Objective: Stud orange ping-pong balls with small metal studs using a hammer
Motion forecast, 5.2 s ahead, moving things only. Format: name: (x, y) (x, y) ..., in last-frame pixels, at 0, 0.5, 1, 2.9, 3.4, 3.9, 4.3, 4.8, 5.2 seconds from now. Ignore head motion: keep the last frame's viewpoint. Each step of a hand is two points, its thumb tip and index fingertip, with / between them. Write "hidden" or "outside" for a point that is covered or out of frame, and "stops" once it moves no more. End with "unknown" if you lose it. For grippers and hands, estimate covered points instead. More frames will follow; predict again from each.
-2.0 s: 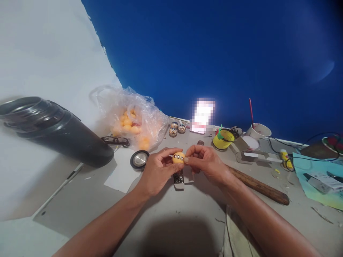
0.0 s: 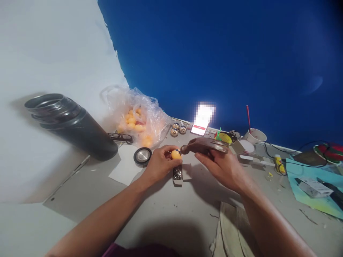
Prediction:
orange ping-pong ball with studs: (176, 154) (171, 155) hidden hidden hidden (175, 168) (173, 165) (171, 161) (171, 159)
claw hammer with wooden handle: (221, 156) (219, 155) (233, 170) (237, 172) stops
left hand: (183, 161)/(181, 150) (177, 161)/(179, 156) (179, 173)/(179, 178) (179, 168)/(178, 174) (178, 168)/(177, 175) (180, 168)/(177, 175) (179, 168)/(177, 172) (182, 164)/(178, 168) (183, 163)/(179, 167)
right hand: (197, 153)/(187, 146) (202, 153)/(201, 149) (206, 161)/(204, 157) unknown

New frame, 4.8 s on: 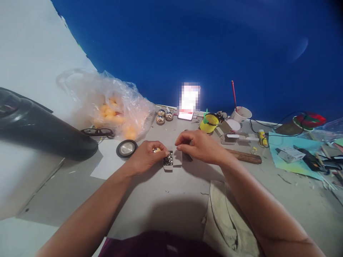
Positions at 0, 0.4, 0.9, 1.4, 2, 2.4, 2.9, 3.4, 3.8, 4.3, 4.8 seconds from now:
orange ping-pong ball with studs: (157, 150) (155, 148) (157, 150) (160, 147) (158, 137) (160, 140) (161, 141) (161, 141) (161, 141) (160, 142) (163, 141)
left hand: (168, 151)/(166, 157) (169, 150)/(165, 155) (169, 156)/(163, 157) (165, 154)/(170, 140) (165, 143)/(162, 130) (168, 146)/(162, 133) (170, 146)/(161, 136) (171, 147)/(161, 136) (170, 146)/(161, 137) (169, 147)/(161, 138) (170, 147)/(164, 136)
right hand: (180, 147)/(177, 149) (170, 153)/(170, 152) (170, 153)/(168, 154) (174, 141)/(174, 138) (174, 139)/(175, 140) (168, 142)/(171, 142) (167, 143)/(170, 143) (166, 143)/(170, 144) (165, 144)/(169, 144) (166, 145)/(170, 144) (168, 142)/(174, 146)

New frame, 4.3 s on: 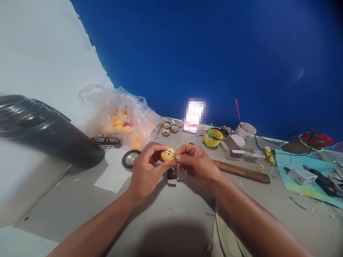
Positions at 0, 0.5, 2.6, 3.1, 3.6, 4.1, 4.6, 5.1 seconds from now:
orange ping-pong ball with studs: (168, 155) (170, 154) (165, 155) (161, 159) hidden hidden hidden (165, 163)
claw hammer with wooden handle: (227, 168) (227, 168) (206, 152) (222, 163) (225, 168) (226, 167) stops
small cardboard box of metal studs: (173, 173) (173, 173) (173, 173) (173, 173) (173, 173) (173, 173) (174, 172) (173, 154)
left hand: (176, 160)/(169, 151) (177, 160)/(171, 149) (175, 160)/(172, 149) (173, 160)/(170, 162) (171, 172)/(173, 175) (171, 168)/(170, 175) (168, 167)/(170, 172) (169, 158)/(168, 163)
right hand: (174, 158)/(177, 158) (175, 155)/(180, 159) (186, 151)/(179, 149) (197, 155)/(199, 154) (200, 164)/(200, 158) (199, 163)/(200, 159) (180, 170)/(182, 165) (179, 152)/(182, 152)

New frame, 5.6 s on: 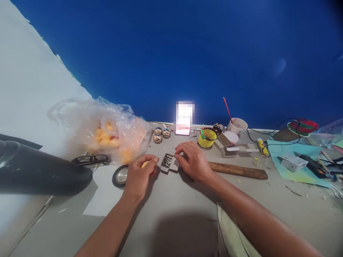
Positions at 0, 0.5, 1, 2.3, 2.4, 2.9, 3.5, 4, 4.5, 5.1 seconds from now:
orange ping-pong ball with studs: (145, 164) (157, 177) (158, 164) (162, 168) (162, 169) (162, 169) (163, 170) (164, 170) (166, 171) (160, 166)
left hand: (158, 159)/(157, 163) (167, 164)/(165, 172) (166, 167)/(164, 153) (171, 174)/(169, 159) (171, 173)/(169, 159) (171, 174)/(170, 160) (172, 174)/(170, 161) (173, 175)/(170, 162) (174, 179)/(172, 161) (164, 167)/(165, 159)
right hand: (176, 155)/(176, 158) (165, 168)/(165, 168) (166, 171)/(170, 171) (166, 175)/(169, 177) (167, 174)/(169, 176) (167, 175)/(169, 177) (168, 176)/(170, 178) (169, 177)/(173, 179) (167, 177)/(179, 177) (177, 154)/(185, 161)

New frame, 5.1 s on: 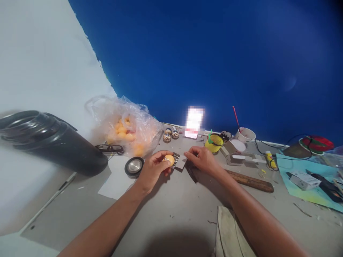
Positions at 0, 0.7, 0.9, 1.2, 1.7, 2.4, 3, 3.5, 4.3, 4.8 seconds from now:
orange ping-pong ball with studs: (169, 160) (163, 156) (164, 155) (165, 155) (166, 154) (163, 153) (164, 154) (163, 154) (167, 158) (169, 158)
left hand: (173, 161)/(173, 156) (169, 158)/(169, 150) (171, 160)/(168, 148) (172, 159)/(167, 148) (172, 158)/(166, 144) (169, 155)/(166, 147) (170, 160)/(167, 147) (169, 155)/(167, 149) (174, 158)/(170, 153) (175, 160)/(172, 156)
right hand: (185, 153)/(191, 161) (186, 151)/(190, 155) (183, 152)/(187, 152) (185, 156)/(184, 156) (178, 159)/(183, 155) (182, 155)/(179, 156) (173, 164)/(176, 166) (176, 160)/(174, 162) (174, 158)/(173, 158) (174, 159)/(173, 157)

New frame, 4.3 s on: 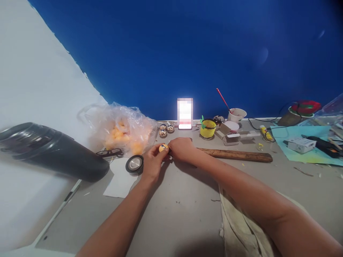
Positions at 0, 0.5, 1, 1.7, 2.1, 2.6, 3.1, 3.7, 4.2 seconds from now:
left hand: (169, 148)/(167, 145) (171, 150)/(169, 147) (170, 149)/(168, 146) (166, 146)/(164, 137) (165, 147)/(164, 140) stops
right hand: (171, 150)/(171, 150) (172, 150)/(171, 150) (177, 146)/(172, 149) (171, 141)/(173, 142) (171, 144)/(174, 143) (171, 143)/(172, 143) (168, 146)/(169, 145) stops

